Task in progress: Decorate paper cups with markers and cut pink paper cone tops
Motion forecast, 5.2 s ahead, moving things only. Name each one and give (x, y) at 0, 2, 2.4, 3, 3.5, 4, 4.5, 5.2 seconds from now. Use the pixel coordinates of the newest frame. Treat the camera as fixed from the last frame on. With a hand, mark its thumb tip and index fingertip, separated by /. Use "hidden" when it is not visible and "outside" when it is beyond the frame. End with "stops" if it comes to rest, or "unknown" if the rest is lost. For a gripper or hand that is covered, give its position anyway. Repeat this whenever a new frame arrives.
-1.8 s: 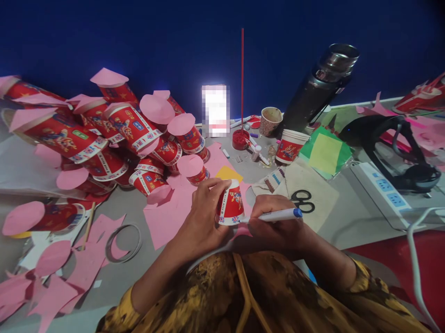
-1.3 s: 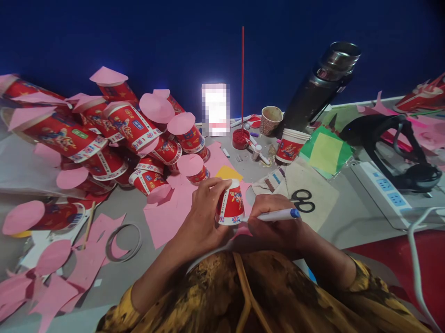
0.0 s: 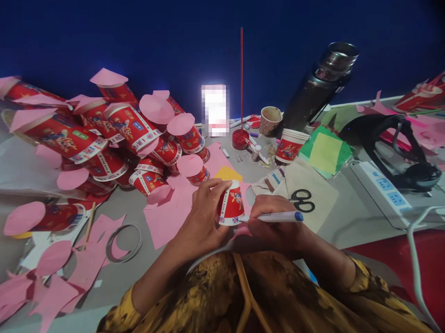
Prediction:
red paper cup with white rim: (232, 204) (230, 196) (230, 196) (230, 196) (230, 196) (231, 197) stops
white marker with blue end: (275, 217) (281, 214) (281, 213) (283, 212) stops
left hand: (230, 218)/(234, 185) (226, 214)/(219, 174) (225, 213)/(219, 175) unknown
right hand: (250, 219)/(253, 226) (257, 216)/(257, 217) (258, 213)/(258, 217) (259, 212)/(260, 218) stops

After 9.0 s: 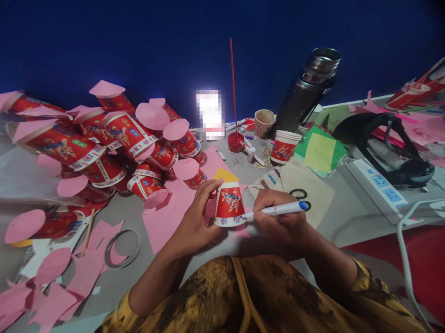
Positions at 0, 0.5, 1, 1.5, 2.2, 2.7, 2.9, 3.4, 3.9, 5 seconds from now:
red paper cup with white rim: (229, 204) (230, 205) (230, 204) (230, 202) (229, 205) (219, 200) (219, 201) (220, 201) (221, 202) (224, 204)
white marker with blue end: (278, 210) (274, 214) (273, 213) (278, 194) (249, 196) (268, 214) (267, 217) (262, 216) stops
left hand: (226, 222)/(223, 181) (223, 223)/(225, 184) (223, 222)/(224, 183) (228, 223)/(221, 180) (221, 224)/(224, 181) (217, 217)/(216, 179) (220, 215)/(215, 179) (221, 215)/(217, 181) (222, 216)/(218, 181) (231, 219)/(224, 185)
right hand: (252, 212)/(257, 221) (251, 217)/(255, 223) (251, 216)/(254, 222) (258, 203)/(256, 182) (234, 237)/(233, 181) (251, 217)/(242, 214) (248, 220)/(243, 219) (243, 219)/(242, 221) stops

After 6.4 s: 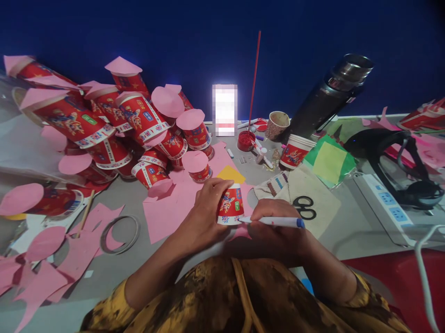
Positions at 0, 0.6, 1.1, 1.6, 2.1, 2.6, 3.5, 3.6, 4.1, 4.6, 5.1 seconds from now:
white marker with blue end: (273, 221) (276, 219) (277, 220) (279, 220) (275, 222) (275, 222) (290, 218) (290, 219) (288, 219) (292, 217) (291, 217)
right hand: (251, 222)/(252, 228) (253, 219)/(255, 227) (253, 222)/(255, 226) (256, 221)/(257, 227) (252, 224)/(252, 230) (251, 224)/(252, 230) (266, 219)/(265, 223) (266, 221)/(265, 224) (263, 221)/(262, 227) (267, 215)/(267, 224) (266, 217)/(265, 225)

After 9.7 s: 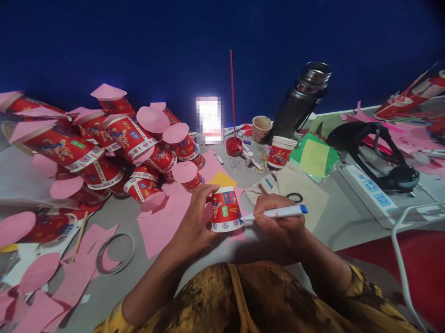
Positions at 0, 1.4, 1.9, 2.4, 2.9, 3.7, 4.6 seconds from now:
red paper cup with white rim: (226, 209) (225, 208) (226, 210) (224, 185) (224, 188) (224, 184) (232, 201)
white marker with blue end: (276, 213) (251, 199) (247, 198) (256, 166) (248, 170) (243, 172) (249, 165)
left hand: (233, 224)/(221, 188) (233, 239)/(216, 185) (223, 231)/(215, 188) (220, 204)/(209, 173) (224, 207)/(211, 175) (227, 209)/(209, 171) (221, 206)/(208, 181)
right hand: (253, 213)/(255, 224) (236, 240)/(235, 185) (235, 242)/(228, 188) (246, 192)/(241, 149) (249, 172)/(238, 161) (230, 202)/(230, 160) (242, 168)/(239, 160)

